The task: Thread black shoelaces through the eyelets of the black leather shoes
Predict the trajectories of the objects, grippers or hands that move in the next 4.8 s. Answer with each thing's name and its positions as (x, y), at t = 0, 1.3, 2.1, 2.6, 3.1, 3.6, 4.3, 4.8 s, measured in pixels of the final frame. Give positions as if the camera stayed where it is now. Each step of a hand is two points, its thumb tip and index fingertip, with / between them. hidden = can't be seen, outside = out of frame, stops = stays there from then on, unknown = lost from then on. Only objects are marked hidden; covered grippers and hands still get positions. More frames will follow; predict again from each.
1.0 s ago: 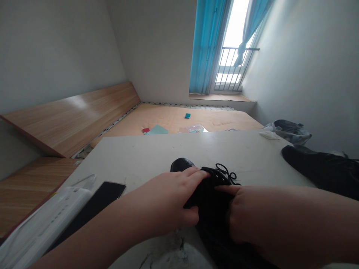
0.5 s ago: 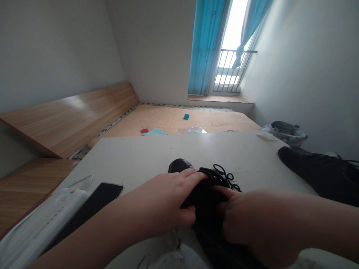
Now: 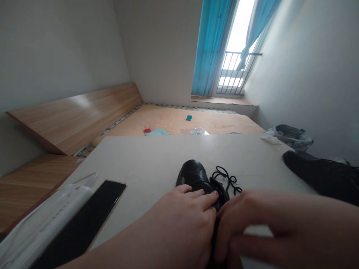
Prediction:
black leather shoe: (206, 187) (213, 221) stops
black shoelace: (227, 180) (209, 173) (150, 141) (156, 179) (157, 179) (198, 176) (168, 157) (167, 157)
left hand: (216, 237)/(221, 222) (217, 175)/(209, 188) (96, 90)/(116, 109) (215, 191)/(207, 209) (212, 192)/(217, 204) (192, 149)/(205, 149) (209, 183)/(207, 192) (206, 191)/(211, 183)
right hand: (228, 212)/(228, 234) (211, 177)/(212, 187) (221, 158)/(219, 164) (213, 183)/(202, 181) (208, 188)/(207, 188) (242, 143)/(241, 151) (216, 185)/(224, 189) (212, 181)/(222, 187)

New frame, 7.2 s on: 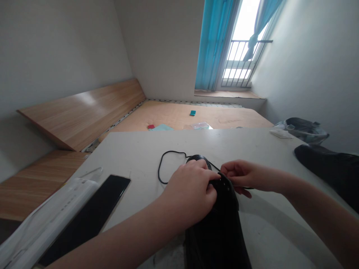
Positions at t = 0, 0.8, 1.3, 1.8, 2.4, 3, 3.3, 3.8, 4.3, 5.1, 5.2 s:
black leather shoe: (216, 215) (216, 217) (216, 217) (216, 218) (216, 217) (215, 217) (215, 216) (211, 215) (208, 214) stops
black shoelace: (170, 152) (169, 151) (169, 152) (170, 151) (173, 151) (171, 151) (170, 151) (170, 150) (228, 171) (183, 154) (183, 154)
left hand: (211, 186)/(222, 184) (211, 186)/(222, 185) (211, 186)/(222, 186) (226, 189)/(221, 183) (221, 186)/(222, 185) (217, 184)/(219, 182) (217, 181)/(218, 185) (219, 166)/(217, 172) (192, 153)/(191, 167) (175, 174)/(181, 182) (174, 174)/(181, 180)
right hand: (220, 184)/(227, 186) (219, 181)/(225, 185) (219, 182)/(225, 185) (219, 178)/(225, 181) (220, 180)/(229, 184) (220, 184)/(228, 193) (218, 186)/(226, 196) (225, 166)/(219, 176) (243, 137)/(243, 146) (192, 186)/(197, 187) (197, 187)/(201, 188)

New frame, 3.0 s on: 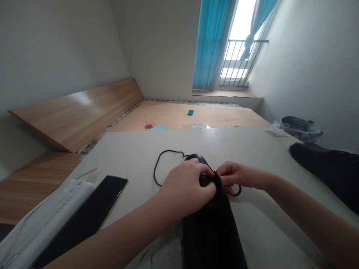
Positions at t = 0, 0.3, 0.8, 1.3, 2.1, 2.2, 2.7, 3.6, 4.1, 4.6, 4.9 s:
black leather shoe: (211, 215) (211, 215) (206, 214) (203, 212) (202, 214) (202, 212) (202, 213) (204, 218) (207, 220) (205, 219) (202, 220)
black shoelace: (167, 151) (167, 151) (166, 150) (223, 170) (179, 154) (179, 153) (179, 153) (176, 154) (176, 154) (191, 159) (220, 175)
left hand: (213, 183)/(215, 181) (213, 180)/(213, 184) (215, 165)/(212, 171) (187, 152)/(187, 166) (171, 174)/(177, 182) (170, 173)/(177, 180) (175, 177)/(179, 181) (181, 175)/(184, 178) (178, 180)/(187, 178) (185, 160)/(187, 171) (202, 149)/(200, 170)
right hand: (216, 183)/(224, 192) (214, 185)/(222, 195) (220, 165)/(214, 175) (238, 136)/(237, 144) (188, 185)/(193, 186) (193, 186)/(197, 187) (192, 186)/(198, 187) (197, 181)/(190, 182) (198, 180)/(188, 184) (192, 156)/(193, 163) (200, 143)/(214, 158)

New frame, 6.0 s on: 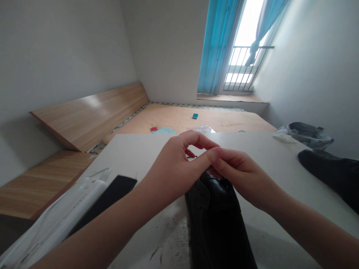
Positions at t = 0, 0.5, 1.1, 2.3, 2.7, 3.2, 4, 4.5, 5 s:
black shoelace: (218, 176) (216, 172) (215, 171) (214, 173) (214, 171) (226, 172) (217, 170) (210, 171) (210, 175)
left hand: (217, 150)/(218, 154) (219, 150)/(221, 165) (216, 148)/(220, 160) (218, 150)/(209, 158) (214, 148)/(213, 161) (210, 148)/(217, 153) (193, 168)/(197, 167) (194, 171)/(198, 173) (189, 179)/(187, 168)
right hand: (206, 156)/(204, 172) (209, 162)/(205, 173) (207, 158)/(209, 180) (207, 158)/(208, 177) (207, 154)/(210, 178) (229, 146)/(228, 162) (218, 172)/(224, 185) (211, 176)/(215, 185) (209, 181)/(220, 187)

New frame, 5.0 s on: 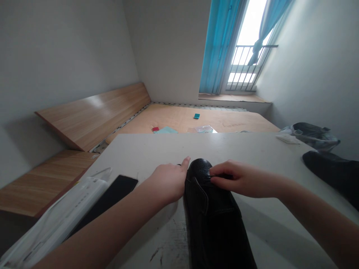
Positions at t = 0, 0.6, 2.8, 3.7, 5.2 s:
black leather shoe: (215, 215) (204, 216) (213, 226) (213, 221) (213, 221)
black shoelace: (212, 176) (200, 155) (256, 176) (258, 154) (226, 170)
left hand: (190, 180)/(188, 169) (180, 153)/(197, 132) (230, 189)/(219, 179) (246, 159)/(244, 204) (215, 176)/(210, 191)
right hand: (211, 183)/(223, 190) (208, 182)/(219, 191) (339, 111)/(349, 160) (274, 114)/(283, 118) unknown

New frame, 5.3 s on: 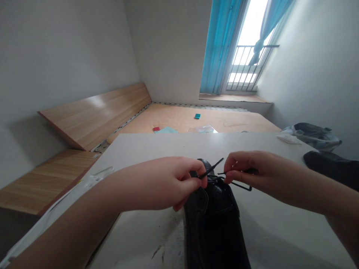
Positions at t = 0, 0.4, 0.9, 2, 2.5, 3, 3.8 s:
black shoelace: (220, 173) (216, 177) (208, 177) (207, 179) (219, 179) (215, 178) (213, 179)
left hand: (202, 182)/(201, 194) (208, 180)/(184, 196) (188, 178)/(179, 192) (191, 185)/(185, 197) (192, 184)/(185, 193) (202, 180)/(188, 197) (199, 184)/(196, 189)
right hand: (222, 173)/(228, 179) (215, 173)/(220, 182) (209, 176)/(214, 184) (210, 180)/(212, 186) (227, 182)/(237, 188) (232, 191)/(241, 199) (224, 189)/(221, 187)

